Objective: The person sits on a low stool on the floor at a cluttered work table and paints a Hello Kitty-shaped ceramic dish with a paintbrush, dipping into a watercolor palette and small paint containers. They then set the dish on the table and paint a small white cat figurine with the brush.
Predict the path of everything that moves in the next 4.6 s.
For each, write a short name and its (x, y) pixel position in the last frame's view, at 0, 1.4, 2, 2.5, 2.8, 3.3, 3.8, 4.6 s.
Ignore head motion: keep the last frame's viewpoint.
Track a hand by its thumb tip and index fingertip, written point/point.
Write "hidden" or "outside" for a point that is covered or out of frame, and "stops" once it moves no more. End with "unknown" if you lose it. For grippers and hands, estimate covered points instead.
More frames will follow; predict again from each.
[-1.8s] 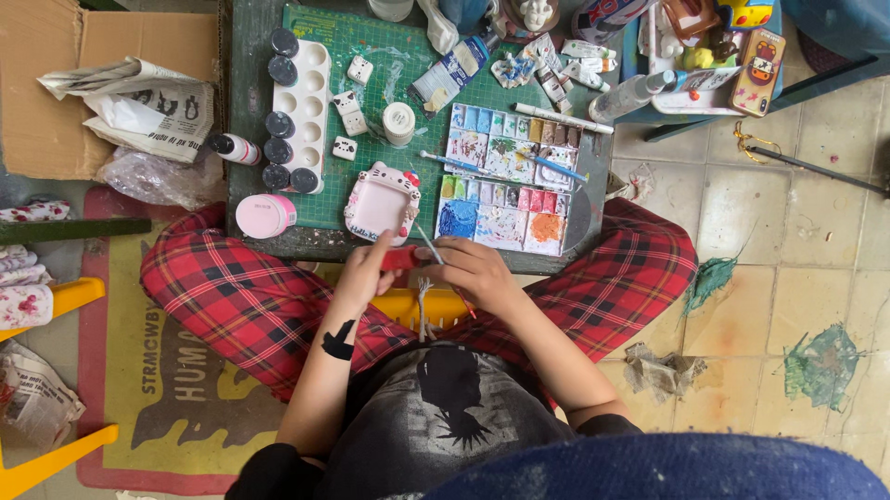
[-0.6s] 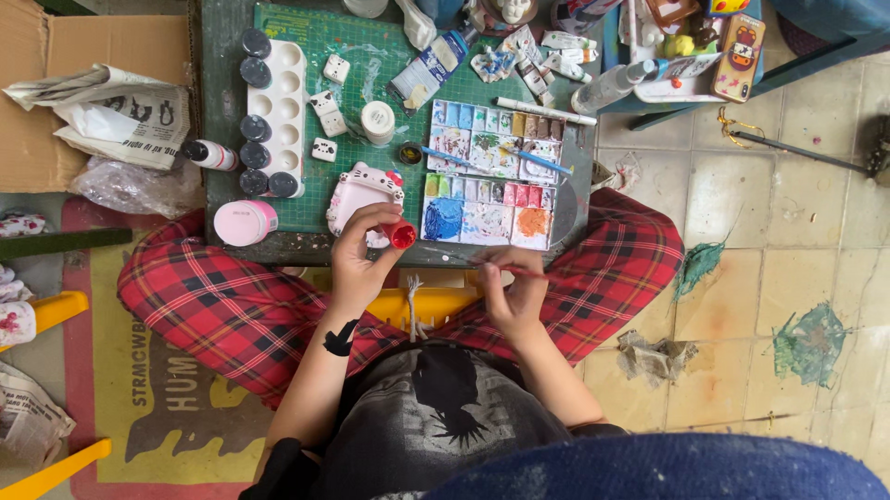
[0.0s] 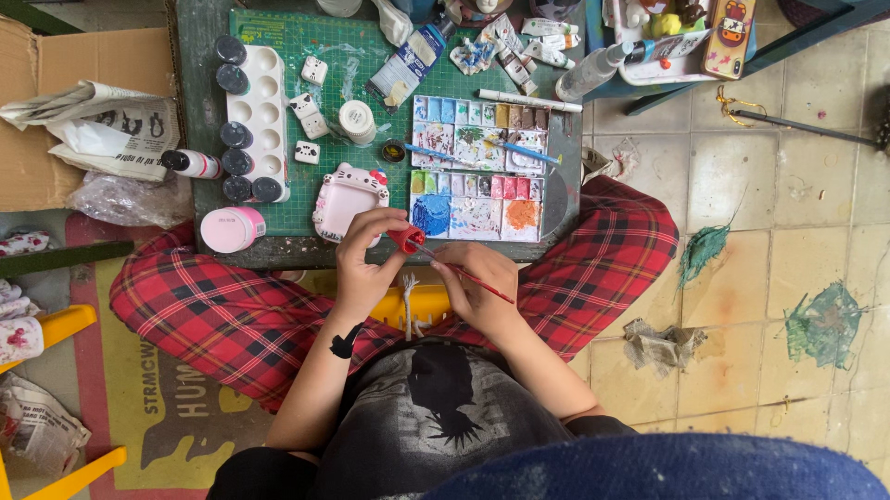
small red paint pot: (409, 239) (414, 218) (411, 216) (410, 217) (311, 189) (303, 167) (289, 161) (314, 95)
red-handled paintbrush: (467, 276) (567, 226) (552, 247) (561, 233) (565, 230) (556, 235) (559, 234) (562, 225)
left hand: (412, 246)/(405, 223) (428, 226)/(417, 203) (424, 226)/(413, 202) (423, 226)/(410, 202) (332, 199)/(307, 179) (317, 173)/(276, 140) (305, 169)/(258, 140) (328, 105)/(295, 44)
right hand: (434, 262)/(441, 258) (553, 215)/(558, 212) (544, 231)/(550, 222) (552, 219)/(557, 217) (557, 216)/(559, 214) (545, 219)/(546, 213) (547, 214)/(551, 212) (553, 209)/(554, 209)

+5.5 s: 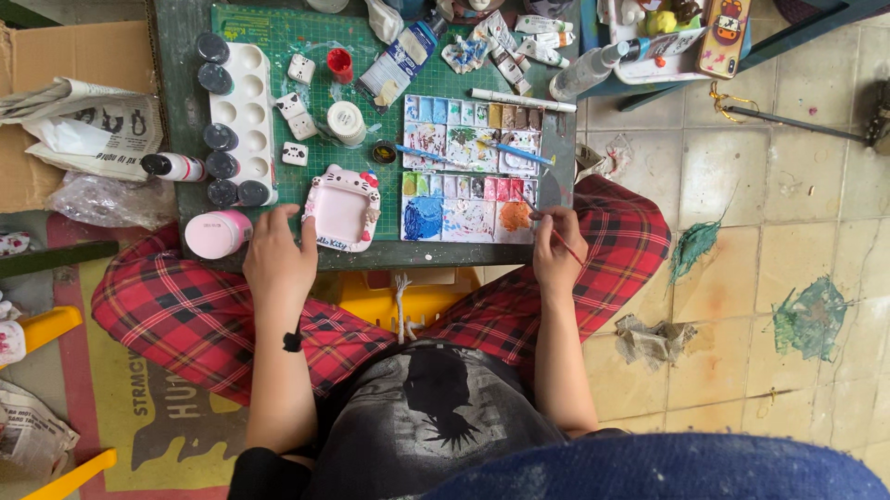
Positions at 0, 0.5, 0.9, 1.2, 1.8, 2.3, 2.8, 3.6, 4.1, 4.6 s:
red-handled paintbrush: (559, 239) (556, 243) (561, 242) (563, 254) (521, 335) (524, 352) (522, 357) (521, 356) (527, 353) (529, 352)
pink Hello Kitty ceramic dish: (341, 210) (340, 212) (344, 212) (353, 228) (424, 257) (431, 269) stops
left hand: (311, 216)/(293, 205) (313, 223)/(305, 218) (320, 219)/(312, 207) (321, 252)/(311, 218) (411, 317)/(375, 264) (421, 332)/(380, 276) stops
right hand: (547, 216)/(547, 213) (547, 220)/(543, 219) (556, 221)/(546, 220) (546, 231)/(553, 235) (459, 320)/(465, 309) (464, 342)/(465, 327) (463, 345)/(461, 331) (461, 343)/(459, 329) (468, 341)/(466, 328) (471, 343)/(468, 329)

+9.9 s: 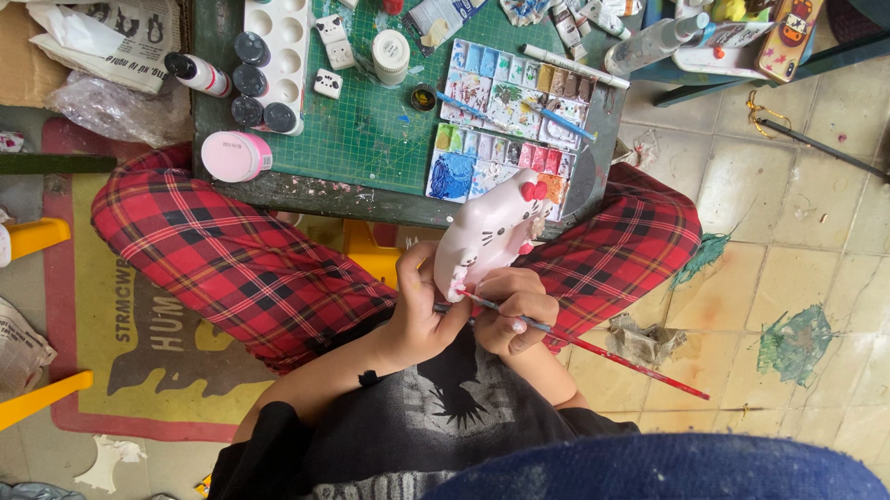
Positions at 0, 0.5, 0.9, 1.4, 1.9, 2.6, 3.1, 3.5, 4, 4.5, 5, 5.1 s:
red-handled paintbrush: (584, 344) (587, 336) (604, 356) (628, 305) (596, 334) (600, 349) (599, 355) (597, 322) (596, 332) (597, 328) (584, 362) (581, 365)
pink Hello Kitty ceramic dish: (487, 235) (488, 233) (482, 242) (456, 253) (403, 262) (408, 250) (406, 252) (406, 257) (407, 274) stops
left hand: (467, 296)/(438, 247) (468, 294)/(439, 245) (464, 296)/(435, 205) (340, 275)/(467, 183) (372, 331)/(365, 189) (394, 325)/(435, 248) (401, 327)/(436, 255) (408, 335)/(450, 253) (410, 372)/(373, 200) (404, 371)/(372, 204) (407, 361)/(369, 211) (404, 354)/(371, 220)
right hand: (512, 322)/(504, 308) (516, 317)/(505, 312) (561, 350)/(548, 320) (584, 303)/(567, 281) (525, 334)/(519, 303) (511, 332)/(508, 301) (516, 331)/(516, 300) (528, 310)/(516, 297) (523, 323)/(514, 305) (531, 317)/(517, 301) (514, 335)/(508, 315) (512, 336)/(509, 316)

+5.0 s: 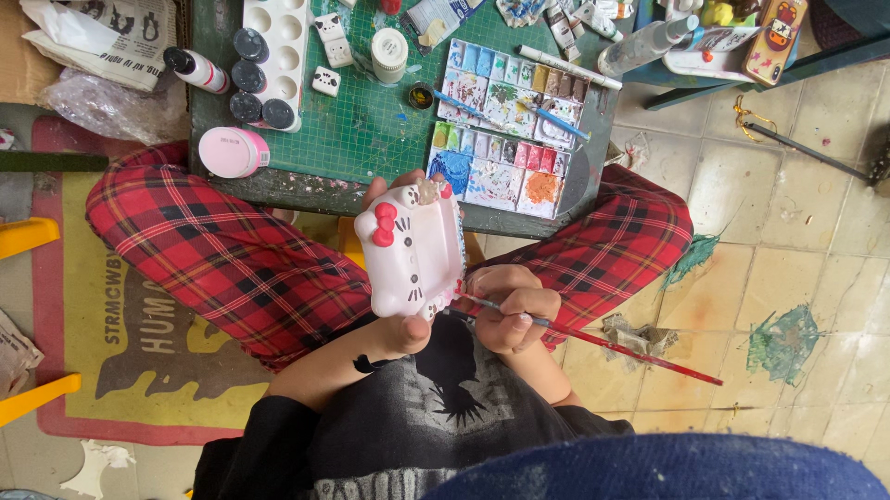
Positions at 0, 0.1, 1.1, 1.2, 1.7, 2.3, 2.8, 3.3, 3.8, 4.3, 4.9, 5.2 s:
red-handled paintbrush: (590, 337) (587, 339) (610, 161) (608, 161) (624, 194) (594, 290) (597, 303) (600, 306) (601, 316) (606, 300) (602, 292) (597, 316)
pink Hello Kitty ceramic dish: (412, 249) (410, 247) (357, 200) (359, 201) (369, 203) (394, 237) (405, 255) (409, 260) (415, 262) (416, 260) (406, 246) (407, 243)
left hand: (417, 332)/(376, 189) (412, 328)/(377, 200) (352, 258)/(304, 145) (356, 257)/(309, 148) (365, 257)/(326, 163) (410, 293)/(424, 222) (452, 351)/(343, 215) (455, 365)/(348, 227) (469, 376)/(361, 240) (465, 369)/(362, 236) (433, 348)/(351, 200) (425, 342)/(356, 194)
right hand: (520, 312)/(513, 295) (518, 312)/(514, 294) (572, 152)/(575, 153) (571, 154)/(574, 155) (576, 170)/(579, 169) (515, 277)/(508, 263) (513, 283)/(507, 272) (511, 281)/(506, 272) (507, 281)/(504, 276) (518, 280)/(514, 270) (513, 278)/(509, 273) (503, 283)/(501, 277)

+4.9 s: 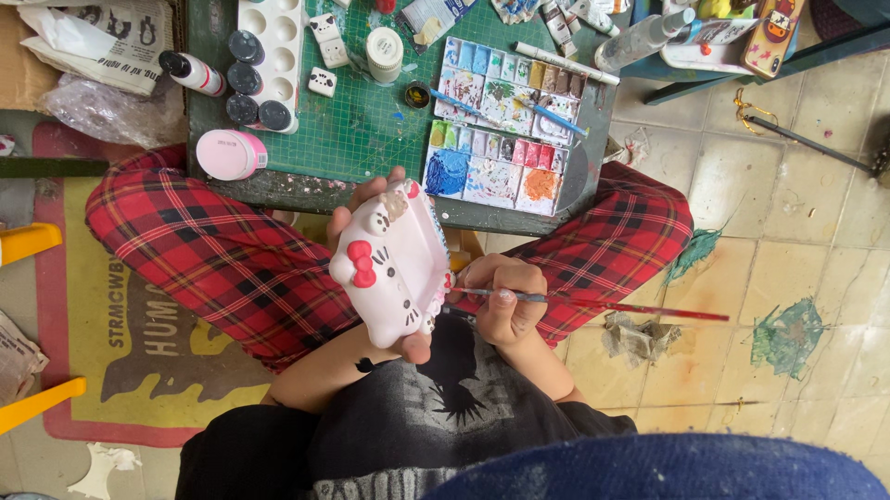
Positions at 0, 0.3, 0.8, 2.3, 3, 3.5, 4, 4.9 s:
red-handled paintbrush: (590, 303) (585, 327) (578, 343) (579, 288) (582, 284) (583, 267) (571, 272) (570, 278)
pink Hello Kitty ceramic dish: (392, 262) (393, 259) (391, 257) (408, 247) stops
left hand: (420, 362)/(337, 218) (412, 357)/(341, 211) (411, 354)/(340, 209) (334, 329)/(380, 181) (361, 354)/(382, 195) (342, 329)/(384, 180) (314, 329)/(393, 186) (324, 336)/(397, 191)

